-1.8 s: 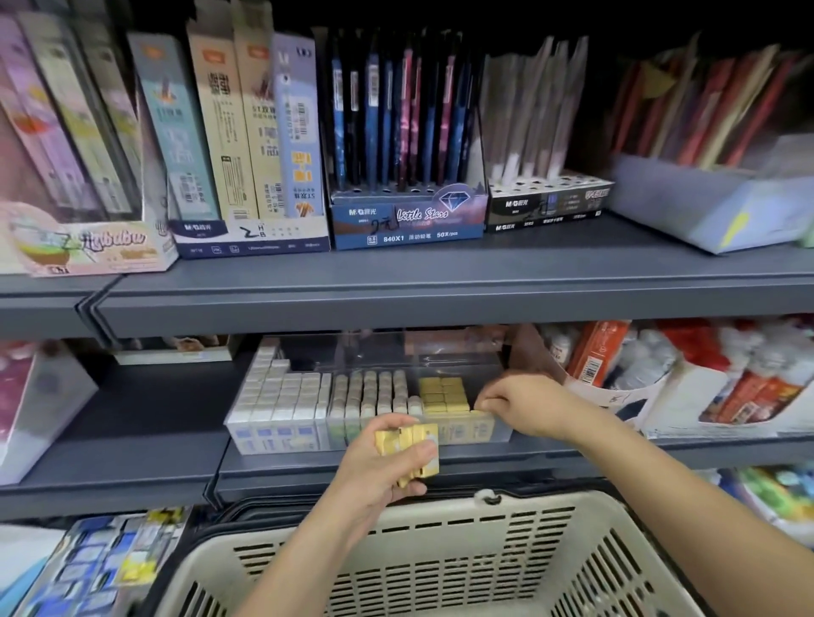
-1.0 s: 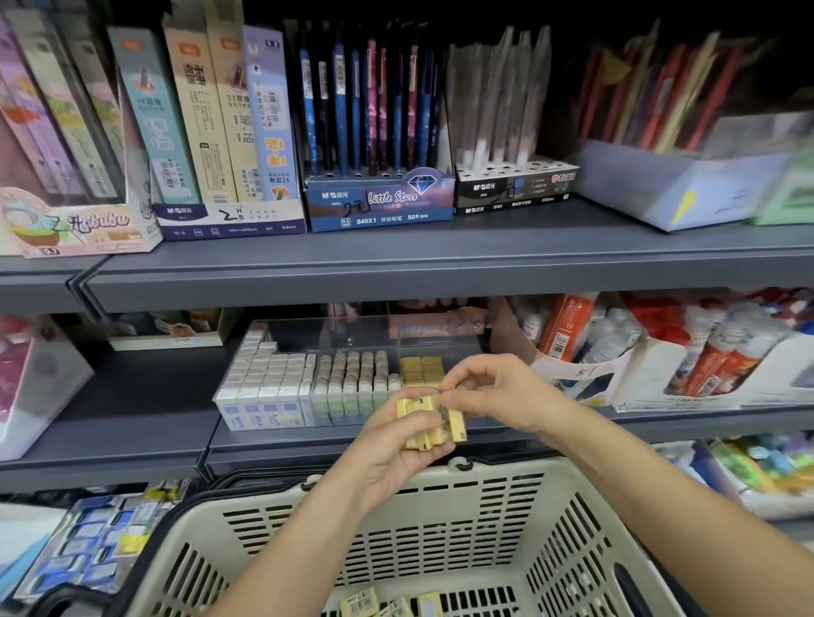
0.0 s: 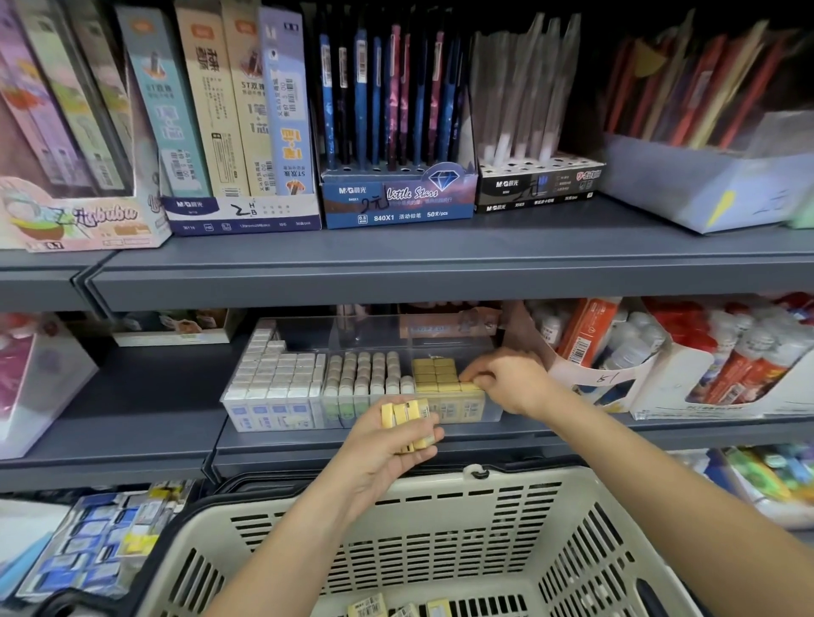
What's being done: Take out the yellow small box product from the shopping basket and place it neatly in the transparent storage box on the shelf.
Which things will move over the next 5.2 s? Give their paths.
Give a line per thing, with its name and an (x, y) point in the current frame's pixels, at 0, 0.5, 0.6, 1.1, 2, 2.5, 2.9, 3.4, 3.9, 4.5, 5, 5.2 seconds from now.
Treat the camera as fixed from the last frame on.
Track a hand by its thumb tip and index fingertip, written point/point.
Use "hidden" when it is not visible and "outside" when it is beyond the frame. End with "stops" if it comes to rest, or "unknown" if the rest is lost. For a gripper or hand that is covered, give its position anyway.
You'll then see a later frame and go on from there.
small yellow box: (418, 417) (447, 421) (461, 381) (469, 374) hidden hidden hidden hidden hidden hidden (470, 378) (470, 378)
small yellow box: (402, 415) (417, 418) (418, 429) (418, 426) (445, 418) (449, 425) (469, 387) (466, 369) hidden hidden (467, 370) (467, 370)
small yellow box: (388, 416) (399, 418) (397, 425) (389, 426) (401, 419) (407, 444) (402, 406) (397, 420) (430, 423) (440, 417) (482, 342) (468, 356)
left hand: (437, 427)/(425, 402) (437, 413)/(441, 406) (432, 409)/(434, 404) (419, 411)/(419, 405) (438, 408)/(438, 402) (443, 428)/(441, 420) (426, 412)/(419, 397) (403, 415)/(409, 401) (436, 422)/(435, 406) (439, 428)/(436, 411) (425, 454)/(421, 426) (422, 463)/(421, 437)
right hand: (474, 372)/(454, 378) (448, 395)/(441, 390) (466, 369)/(465, 366) (479, 363)/(464, 363) (450, 401)/(445, 399) (463, 402)/(451, 397) (484, 364)/(478, 363) (478, 362)/(459, 362) (435, 402)/(429, 402) (453, 396)/(441, 395) (496, 328)/(481, 321) (477, 341)/(465, 340)

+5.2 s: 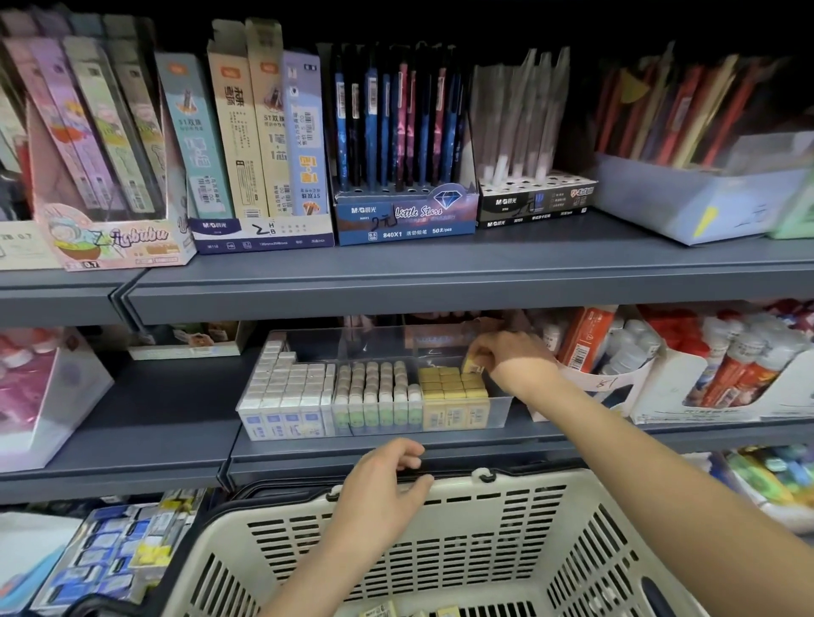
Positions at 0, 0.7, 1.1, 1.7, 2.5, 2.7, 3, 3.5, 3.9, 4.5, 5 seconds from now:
left hand: (431, 468)/(429, 443) (401, 498)/(407, 481) (406, 502)/(414, 488) (395, 590)/(398, 589) outside outside outside outside outside outside (398, 603)/(398, 601)
right hand: (480, 349)/(469, 349) (495, 358)/(481, 353) (474, 365)/(463, 364) (424, 525)/(427, 536) outside/(419, 603) outside/(413, 610) outside outside outside outside outside

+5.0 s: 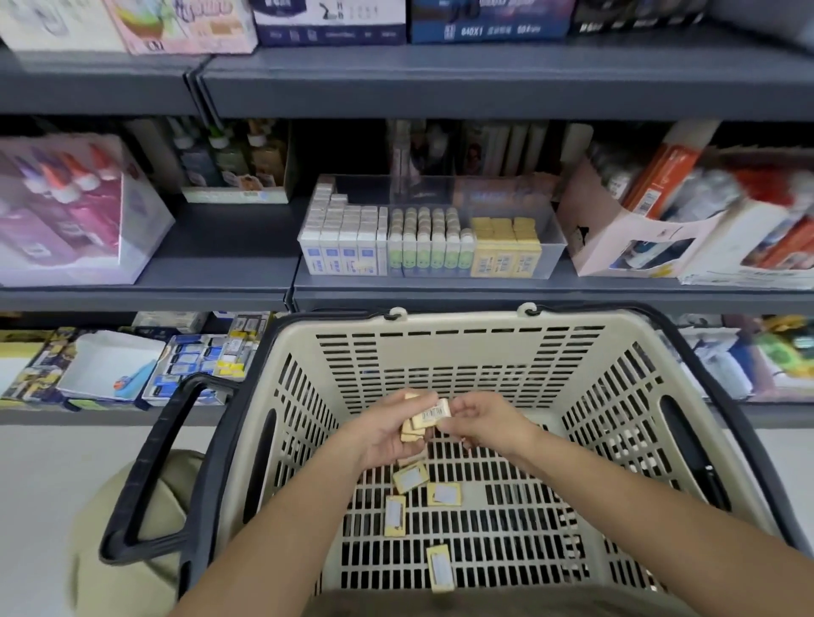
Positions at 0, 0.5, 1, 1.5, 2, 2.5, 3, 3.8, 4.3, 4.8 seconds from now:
small yellow box: (431, 413) (488, 254) (480, 206) stops
small yellow box: (412, 425) (432, 287) (424, 271) (433, 266) (461, 250) (475, 227) (491, 182) hidden hidden (477, 209)
small yellow box: (411, 436) (416, 281) (406, 271) (413, 265) (439, 248) (437, 234) (422, 231) (460, 230) (477, 226) (478, 202)
left hand: (445, 400)/(441, 405) (442, 284)/(449, 269) (434, 271)/(436, 251) (441, 261)/(434, 244) (471, 236)/(465, 228) (472, 231)/(459, 213) (428, 222)/(431, 214) (470, 235)/(464, 212) (472, 231)/(456, 208) (440, 258)/(430, 231)
right hand: (435, 428)/(436, 420) (498, 250)/(498, 239) (489, 196)/(478, 199) (477, 199)/(474, 209) (467, 227)/(459, 232) (487, 198)/(474, 210) (498, 159)/(503, 152) (453, 204)/(468, 216) (492, 203)/(489, 200) (483, 192)/(477, 196)

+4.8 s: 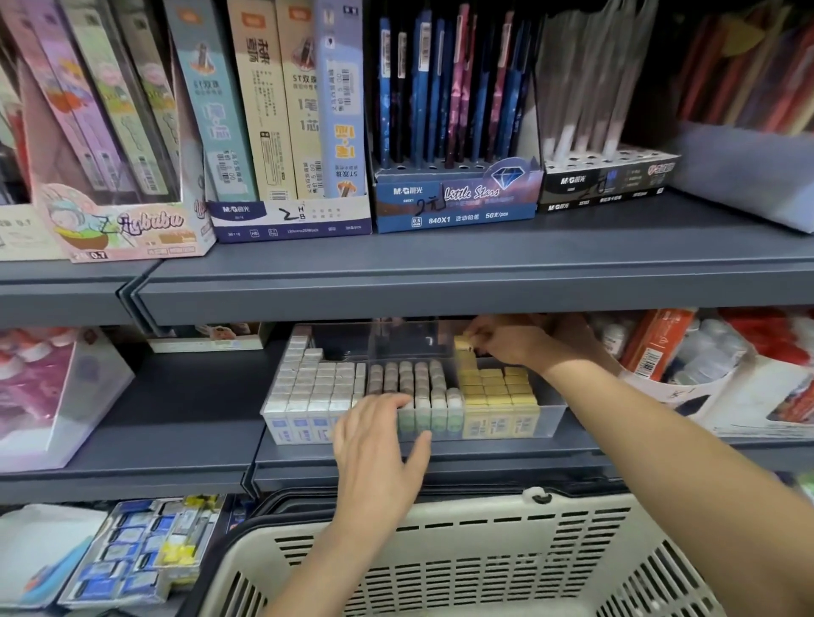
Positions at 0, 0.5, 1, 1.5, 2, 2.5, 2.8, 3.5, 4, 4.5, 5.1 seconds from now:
small yellow box: hidden hidden outside outside outside outside outside outside outside outside (496, 374)
small yellow box: hidden hidden outside outside outside outside outside outside outside outside (430, 448)
small yellow box: hidden hidden outside outside outside outside outside outside outside outside (414, 426)
small yellow box: hidden hidden outside outside outside outside outside outside hidden hidden (399, 430)
left hand: (425, 428)/(411, 395) (427, 474)/(439, 460) outside outside outside outside outside outside outside outside/(464, 591) (438, 432)/(431, 404)
right hand: (469, 336)/(463, 338) (480, 365)/(465, 359) outside outside outside outside outside outside outside outside (506, 370)/(502, 356)

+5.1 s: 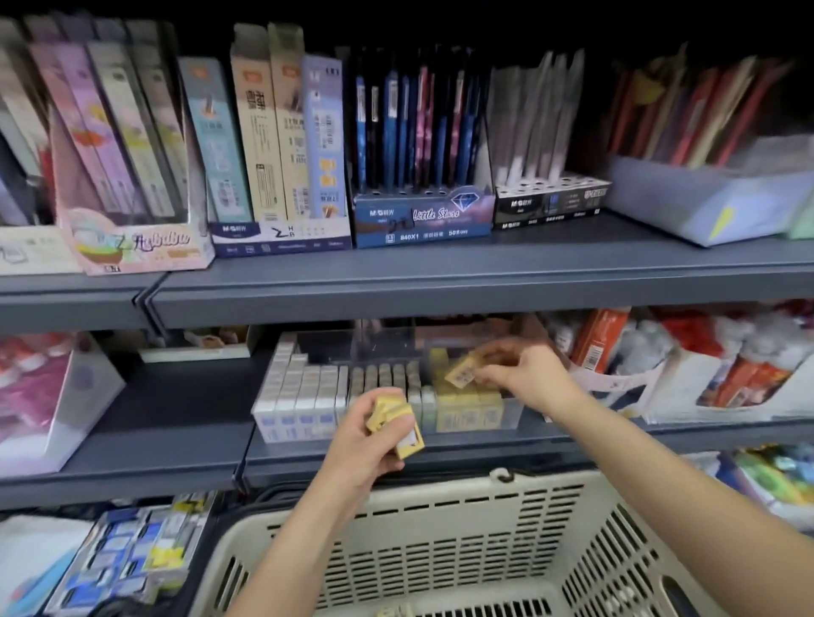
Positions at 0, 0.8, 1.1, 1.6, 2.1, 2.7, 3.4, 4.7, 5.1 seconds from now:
small yellow box: (463, 370) (437, 344) hidden hidden hidden hidden hidden hidden hidden
small yellow box: (406, 435) (402, 436) (416, 420) (438, 411) (451, 363) (438, 332) hidden hidden hidden
small yellow box: (389, 410) (384, 406) (392, 400) (398, 408) (386, 404) (383, 414) (406, 419) (458, 362) (458, 362)
small yellow box: (378, 420) (373, 418) (382, 408) (414, 432) (375, 407) (373, 422) (389, 409) (402, 394) (417, 398)
left hand: (412, 421)/(406, 397) (409, 419)/(404, 399) (416, 400)/(415, 389) (424, 409)/(421, 394) (414, 411)/(402, 385) (414, 421)/(407, 394) (410, 416)/(411, 399) (409, 396)/(409, 380) (418, 406)/(423, 383)
right hand: (472, 367)/(470, 354) (442, 340)/(431, 340) (418, 399)/(401, 391) (434, 406)/(431, 394) (455, 361)/(453, 343) (444, 327)/(442, 325) (411, 371)/(411, 372) (460, 346)/(449, 354) (427, 363)/(421, 371)

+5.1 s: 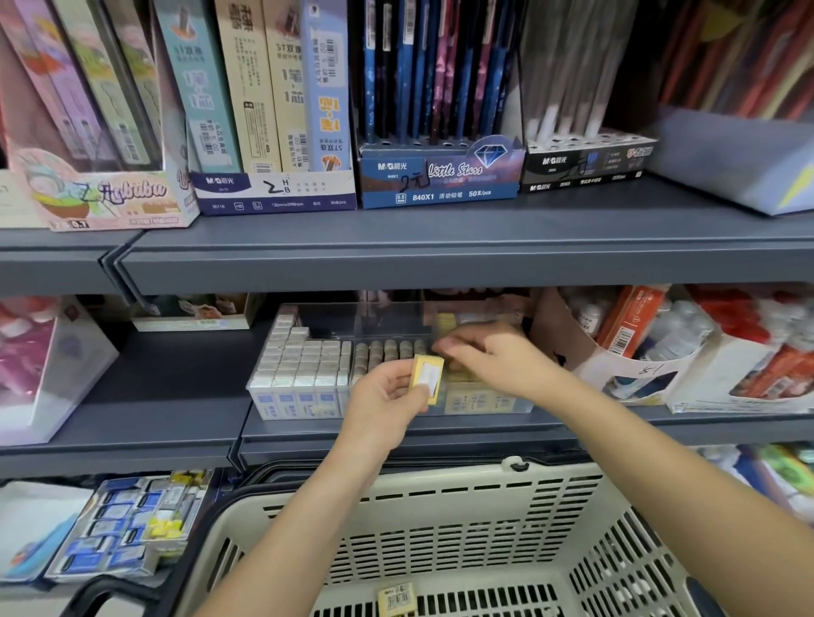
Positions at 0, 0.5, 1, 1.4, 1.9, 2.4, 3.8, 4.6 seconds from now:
small yellow box: (426, 379) (455, 371) (478, 312) (470, 333) hidden hidden hidden hidden
small yellow box: (397, 599) (397, 599) (397, 599) (397, 599) (397, 599) (397, 604) (481, 348) (465, 323)
small yellow box: hidden hidden hidden hidden outside outside (424, 386) (413, 371)
left hand: (426, 387)/(433, 363) (450, 375)/(453, 369) (421, 381)/(410, 354) (417, 402)/(404, 367) (444, 466)/(451, 442) outside/(381, 603) (418, 394)/(425, 378) (398, 380)/(409, 365)
right hand: (438, 342)/(430, 350) (462, 360)/(448, 356) (491, 297)/(485, 297) (474, 323)/(463, 328) (477, 355)/(463, 345) outside/(410, 595) (494, 345)/(492, 332) (466, 314)/(454, 316)

